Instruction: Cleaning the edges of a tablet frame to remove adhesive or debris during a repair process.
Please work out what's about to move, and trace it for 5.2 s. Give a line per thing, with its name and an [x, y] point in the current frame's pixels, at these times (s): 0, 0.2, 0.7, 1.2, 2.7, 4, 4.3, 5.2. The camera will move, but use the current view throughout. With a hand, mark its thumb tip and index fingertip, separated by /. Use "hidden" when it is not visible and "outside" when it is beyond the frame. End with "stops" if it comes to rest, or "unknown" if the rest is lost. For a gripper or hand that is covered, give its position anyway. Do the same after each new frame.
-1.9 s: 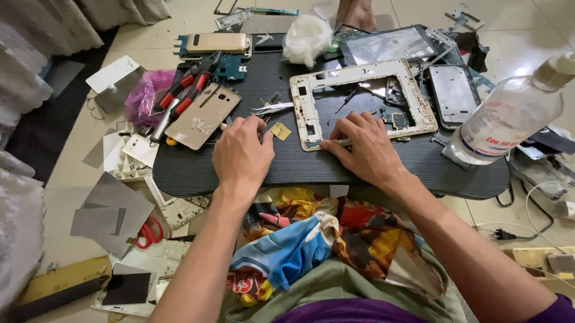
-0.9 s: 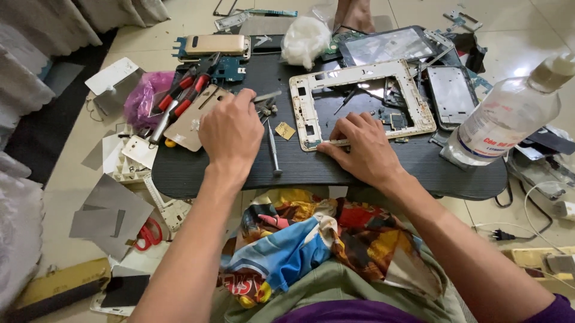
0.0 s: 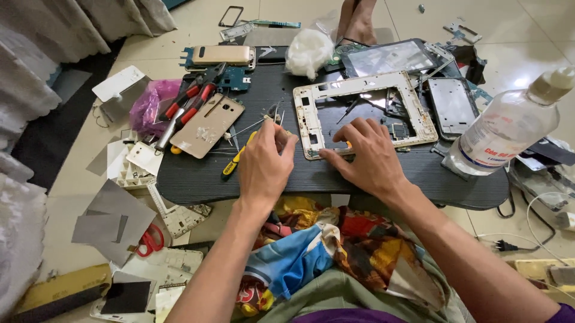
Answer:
metal tweezers: [279, 122] [291, 126] [297, 142] [293, 150] [297, 154] stops
left hand: [296, 138]/[283, 141] [292, 130]/[289, 127] [297, 145]/[291, 144] [299, 147]/[287, 157] [300, 148]/[288, 158] [301, 155]/[288, 160] stops
right hand: [323, 150]/[336, 141] [319, 153]/[330, 139] [314, 157]/[326, 141] stops

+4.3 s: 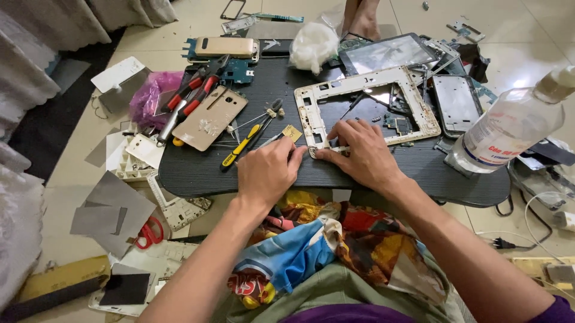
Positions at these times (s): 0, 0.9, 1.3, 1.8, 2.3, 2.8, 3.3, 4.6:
metal tweezers: [297, 151] [299, 151] [300, 151] [300, 150] [303, 151] [316, 151] hidden hidden
left hand: [302, 150]/[290, 155] [301, 150]/[290, 157] [302, 149]/[290, 158] [302, 148]/[288, 155] [301, 148]/[298, 166] [316, 149]/[310, 165] [307, 147]/[295, 167] [313, 148]/[299, 156]

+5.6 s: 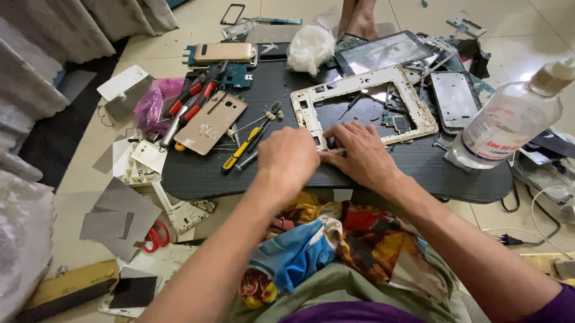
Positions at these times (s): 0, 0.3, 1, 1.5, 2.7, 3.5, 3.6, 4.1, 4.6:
left hand: [309, 146]/[302, 154] [305, 146]/[300, 157] [301, 152]/[295, 159] [300, 155]/[295, 161] [305, 151]/[295, 162] [306, 151]/[295, 160] [307, 150]/[296, 160] [307, 143]/[298, 155] [302, 147]/[297, 153]

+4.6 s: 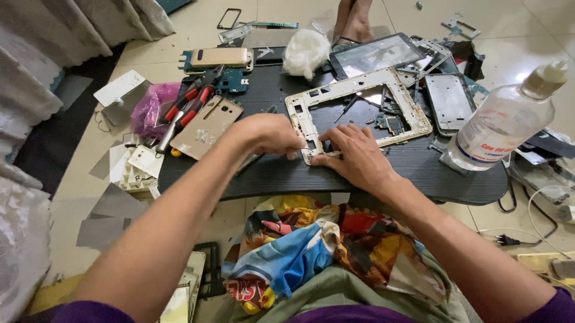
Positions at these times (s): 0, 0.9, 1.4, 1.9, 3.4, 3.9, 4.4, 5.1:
metal tweezers: [304, 150] [307, 165] [300, 155] [306, 151] [287, 142] [286, 145] [293, 150] [292, 154]
left hand: [297, 152]/[292, 158] [302, 162]/[293, 174] [293, 158]/[289, 172] [304, 156]/[298, 165] [290, 147]/[291, 154] [291, 143]/[290, 143] [297, 151]/[293, 154] [297, 155]/[291, 159]
right hand: [312, 163]/[320, 140] [311, 160]/[318, 138] [313, 157]/[319, 134] [317, 150]/[317, 145] [308, 162]/[323, 138] [310, 159]/[320, 140] [310, 164]/[315, 135] [310, 165]/[315, 137]

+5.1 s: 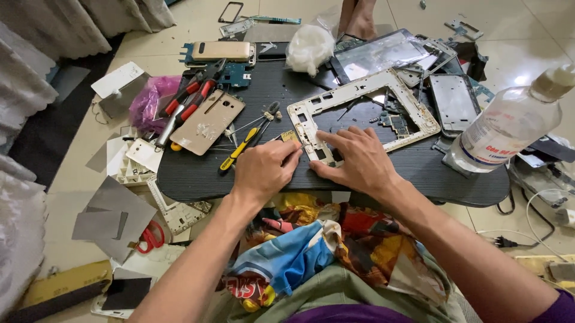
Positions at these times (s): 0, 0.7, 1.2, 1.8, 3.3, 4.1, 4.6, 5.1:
metal tweezers: [295, 152] [299, 148] [299, 144] [294, 135] [297, 134] [296, 132] [296, 135] [311, 147]
left hand: [300, 152]/[293, 157] [300, 151]/[294, 157] [293, 146]/[292, 146] [292, 138]/[287, 142] [298, 133]/[291, 138] [295, 133]/[289, 138] [296, 135]/[290, 136] [312, 143]/[302, 144]
right hand: [313, 163]/[318, 135] [314, 162]/[318, 135] [316, 164]/[312, 130] [311, 165]/[305, 135] [314, 162]/[306, 134] [314, 162]/[306, 134] [314, 161]/[306, 136] [318, 152]/[319, 150]

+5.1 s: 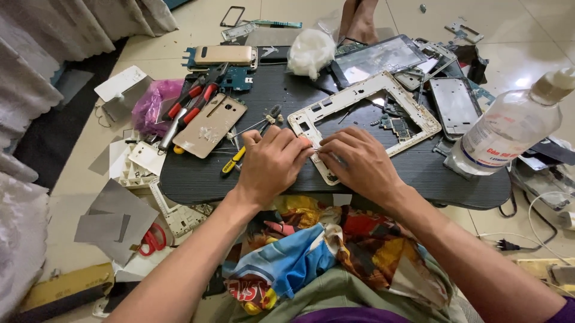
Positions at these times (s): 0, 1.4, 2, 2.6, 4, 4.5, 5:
metal tweezers: [313, 149] [299, 137] stops
left hand: [314, 146]/[304, 146] [297, 136]/[292, 138] [300, 135]/[292, 140] [298, 136]/[292, 140] [293, 137]/[290, 138] [290, 134]/[287, 138] [295, 136]/[290, 138]

